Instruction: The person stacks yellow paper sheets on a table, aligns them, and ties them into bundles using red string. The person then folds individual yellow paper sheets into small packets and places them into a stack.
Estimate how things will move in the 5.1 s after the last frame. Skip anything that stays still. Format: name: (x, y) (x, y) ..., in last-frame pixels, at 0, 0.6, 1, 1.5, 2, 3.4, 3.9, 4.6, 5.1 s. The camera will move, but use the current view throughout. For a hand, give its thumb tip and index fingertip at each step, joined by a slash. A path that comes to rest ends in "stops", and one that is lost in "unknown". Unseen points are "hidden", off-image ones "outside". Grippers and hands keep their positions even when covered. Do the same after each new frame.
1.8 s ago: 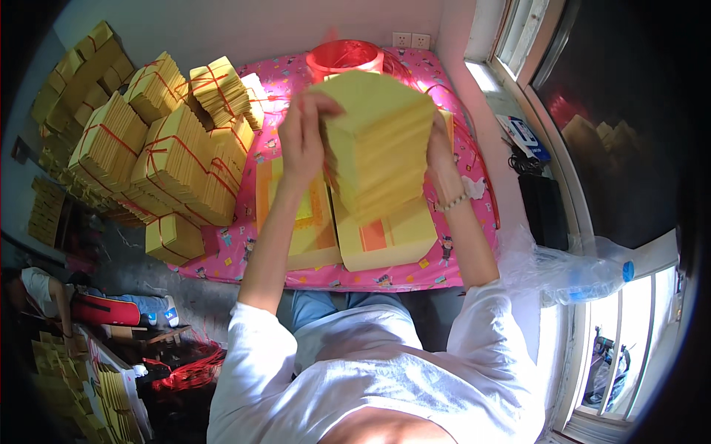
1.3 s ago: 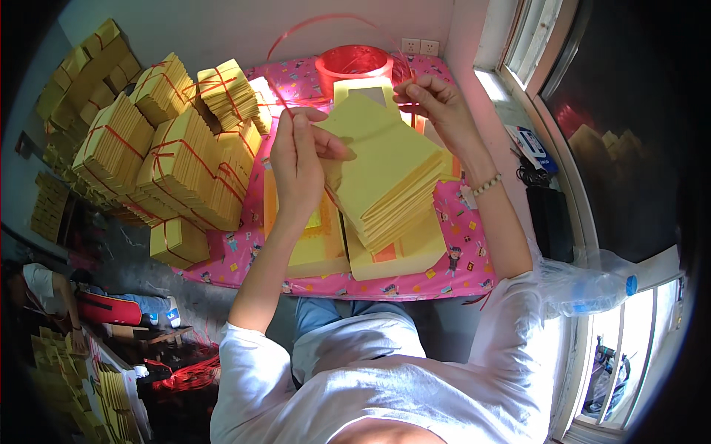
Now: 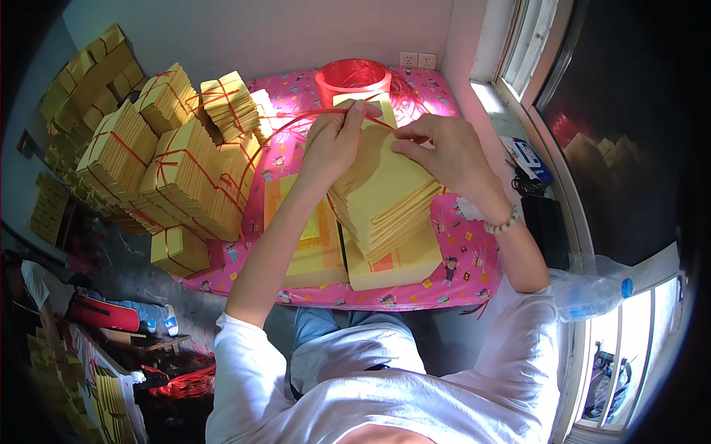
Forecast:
stack of folded yellow paper packets: (383, 184) (388, 190) (387, 191) (385, 187) (386, 192) (376, 185) (363, 173) (369, 191) (358, 206)
red string: (328, 111) (339, 111) (370, 132) (373, 143) (386, 144) (363, 153) (331, 178) (378, 186) (360, 191)
left hand: (362, 101)/(378, 117) (364, 97)/(380, 127) (359, 123)/(359, 121) (349, 147)/(355, 141) (346, 151)/(356, 143) (335, 133)/(338, 143) (301, 119)/(317, 122) (284, 172)/(303, 161) (257, 161)/(284, 155)
right hand: (400, 144)/(403, 136) (393, 97)/(386, 92) (400, 105)/(399, 110) (408, 128)/(407, 135) (453, 136)/(454, 134) (411, 243)/(403, 244) (427, 215)/(422, 217) (433, 188)/(431, 182) (450, 174)/(447, 168)

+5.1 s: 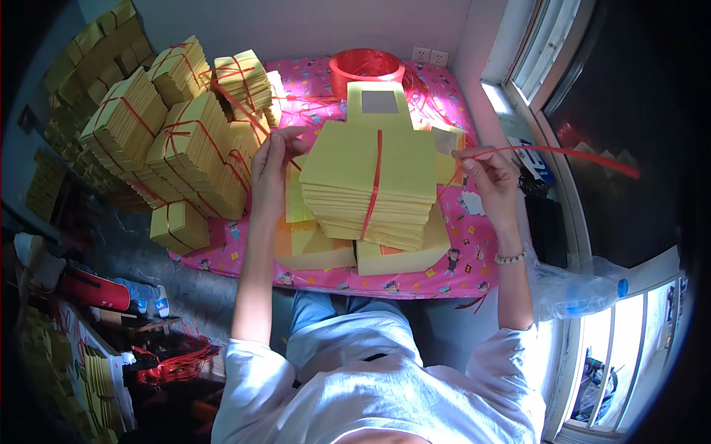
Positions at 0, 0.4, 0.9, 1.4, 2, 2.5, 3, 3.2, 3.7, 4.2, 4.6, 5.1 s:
red string: (378, 172) (383, 171) (385, 176) (381, 179) (382, 171) (385, 175) (386, 157) (391, 151) (389, 153) (391, 164) (387, 166) (384, 165)
left hand: (276, 135)/(303, 132) (313, 121)/(333, 127) (410, 135)/(406, 137) (431, 145)/(405, 148) (425, 126)/(408, 162) (405, 151)/(410, 152) (393, 144)/(411, 136) (384, 145)/(396, 137) (394, 132)/(405, 143) (387, 146)/(394, 156) (393, 143)/(393, 146) (410, 148)/(398, 152)
right hand: (465, 163)/(463, 157) (428, 147)/(424, 143) (435, 141)/(432, 133) (414, 127)/(407, 119) (433, 136)/(431, 128) (435, 152)/(426, 141) (418, 142)/(416, 141) (432, 146)/(435, 142) (435, 161)/(436, 155) (440, 164)/(441, 159) (440, 164)/(439, 156) (420, 149)/(422, 141)

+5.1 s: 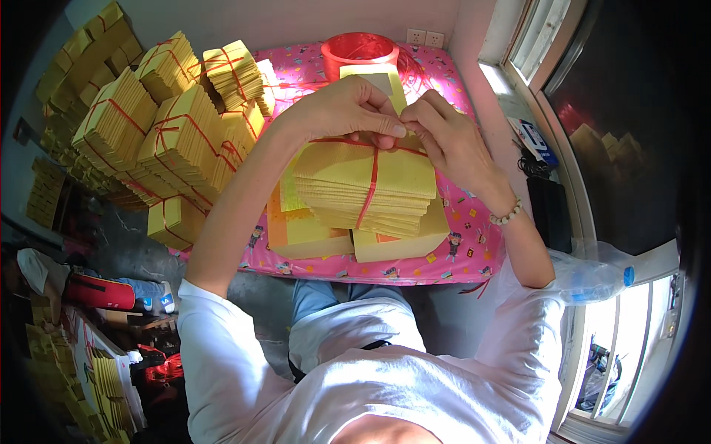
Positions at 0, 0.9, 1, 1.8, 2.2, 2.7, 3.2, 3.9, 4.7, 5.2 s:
stack of folded yellow paper packets: (367, 175) (367, 175) (367, 175) (367, 175) (367, 175) (367, 175) (364, 167) (375, 163) (381, 159) (377, 155)
red string: (377, 149) (378, 150) (378, 150) (377, 146) (379, 135) (375, 141) (376, 140) (372, 163) (382, 167) (385, 163)
left hand: (403, 130)/(391, 135) (391, 138)/(391, 133) (392, 138)/(393, 133) (387, 134)/(400, 129) (375, 138)/(374, 131) (361, 148)/(361, 142) (280, 172)/(309, 152) (303, 146)/(325, 139) (331, 155)/(322, 138) (329, 189)/(312, 156)
right hand: (414, 131)/(415, 122) (406, 150)/(409, 140) (406, 148)/(408, 137) (404, 134)/(400, 128) (420, 137)/(421, 136) (423, 141)/(424, 137) (425, 208)/(437, 134) (445, 141)/(431, 140) (438, 123)/(420, 119) (437, 131)/(430, 130)

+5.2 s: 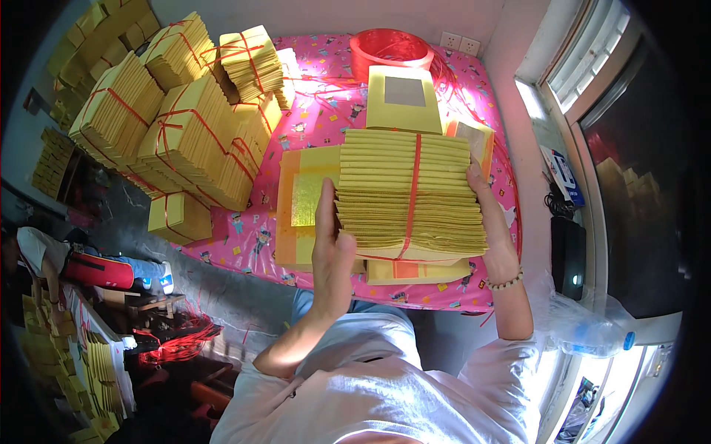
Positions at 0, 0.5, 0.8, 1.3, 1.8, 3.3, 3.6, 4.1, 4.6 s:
red string: (413, 195) (412, 199) (406, 196) (404, 198) (402, 197) (379, 205) (380, 205) stops
left hand: (349, 227)/(333, 179) (373, 238)/(333, 186) (313, 139)/(320, 129) (351, 131)/(363, 142) (350, 133)/(366, 133) (432, 133)/(426, 121) (445, 145)/(446, 133) (447, 148)/(449, 135) (447, 149)/(451, 137)
right hand: (474, 165)/(463, 155) (474, 164)/(460, 147) (471, 135)/(451, 124) (456, 135)/(439, 123) (456, 135)/(428, 135) (453, 153)/(449, 143) (451, 150)/(448, 145) (455, 150)/(455, 145) (458, 150)/(458, 144)

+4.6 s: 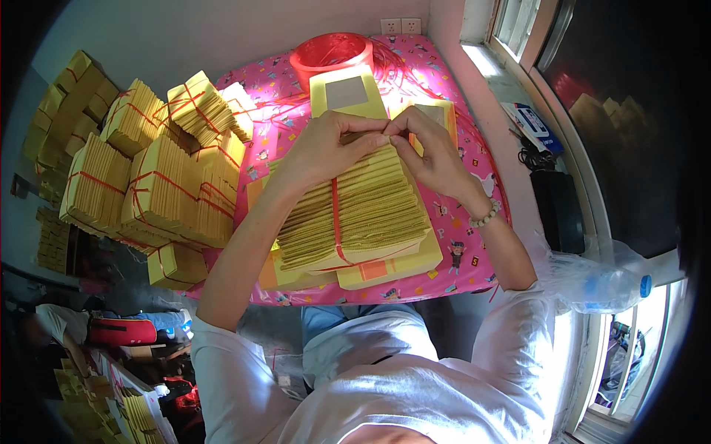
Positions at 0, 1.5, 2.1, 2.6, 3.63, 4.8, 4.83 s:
stack of folded yellow paper packets: (349, 202) (368, 205) (373, 207) (368, 208) (377, 209) (373, 203) (373, 203)
red string: (337, 214) (373, 169) (384, 177) (375, 181) (399, 241) (382, 226) (383, 226)
left hand: (383, 139)/(387, 125) (297, 222)/(286, 185) (352, 238)/(298, 187) (346, 242)/(294, 188) (349, 267)/(295, 192) (304, 168)/(297, 143) (304, 168)/(296, 142)
right hand: (395, 136)/(394, 130) (432, 209)/(438, 123) (408, 233)/(431, 143) (398, 241)/(431, 143) (443, 236)/(447, 154) unknown

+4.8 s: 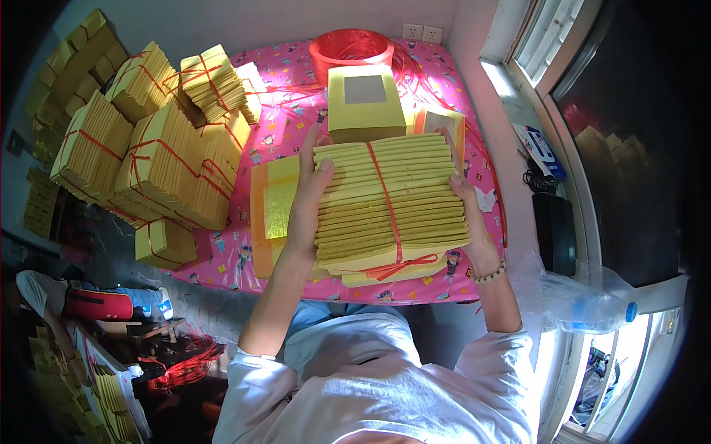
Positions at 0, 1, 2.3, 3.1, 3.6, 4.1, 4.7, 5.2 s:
stack of folded yellow paper packets: (389, 203) (388, 202) (389, 200) (391, 198) (394, 197) (378, 142) (209, 25) (176, 46)
red string: (396, 228) (392, 226) (401, 227) (406, 230) (408, 239) (417, 166) (190, 4) (169, 18)
left hand: (326, 158)/(317, 130) (310, 133)/(333, 122) (311, 161)/(324, 143) (346, 265)/(304, 153) (348, 260)/(316, 148) (342, 209)/(299, 114) (159, 56)/(205, 54) (154, 38)/(180, 51)

